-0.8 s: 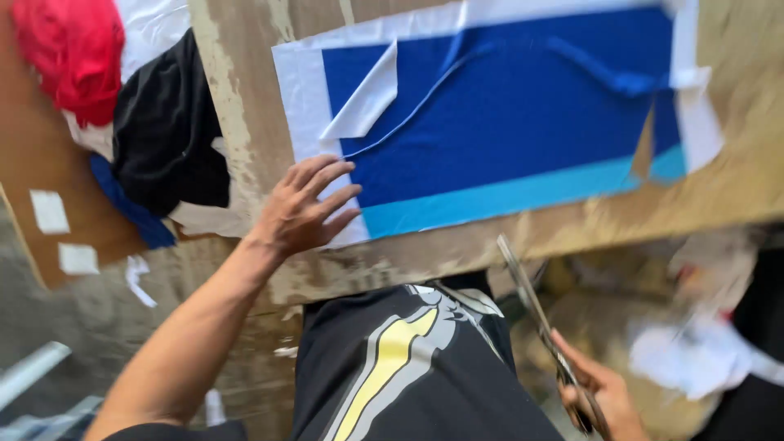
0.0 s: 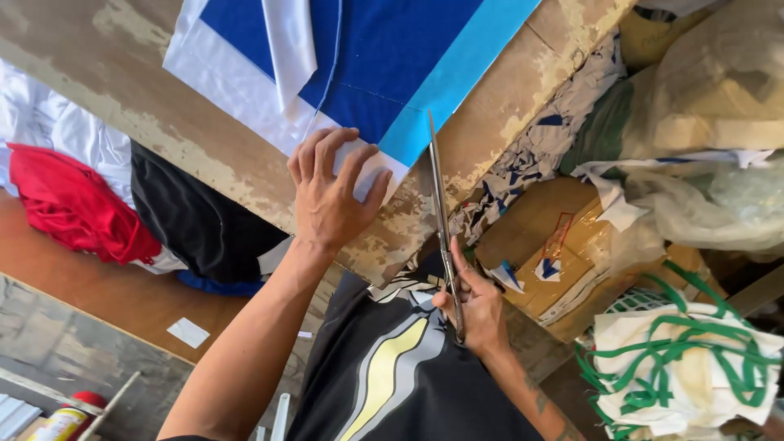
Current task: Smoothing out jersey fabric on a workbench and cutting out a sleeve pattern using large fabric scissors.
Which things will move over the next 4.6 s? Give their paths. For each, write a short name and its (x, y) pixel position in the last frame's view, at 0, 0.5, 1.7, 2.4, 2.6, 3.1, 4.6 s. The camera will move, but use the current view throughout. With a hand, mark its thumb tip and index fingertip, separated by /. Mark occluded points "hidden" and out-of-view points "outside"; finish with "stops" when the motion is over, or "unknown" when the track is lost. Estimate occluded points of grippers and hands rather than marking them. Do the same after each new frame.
large metal fabric scissors: (445, 239) (439, 228) (515, 215) (515, 131) (510, 133) (472, 128) outside
white and blue fabric offcut: (251, 67) (251, 67) (251, 67) (251, 67) (251, 67) (251, 67) outside
left hand: (382, 168)/(376, 147) (385, 166)/(376, 144) (387, 163)/(373, 145) (408, 167)/(311, 73) (410, 168)/(302, 67) (408, 169)/(292, 70) outside
right hand: (432, 297)/(457, 242) (419, 293)/(450, 234) (544, 261)/(525, 212) (570, 165)/(523, 129) (570, 176)/(523, 134) (522, 176)/(484, 127) outside

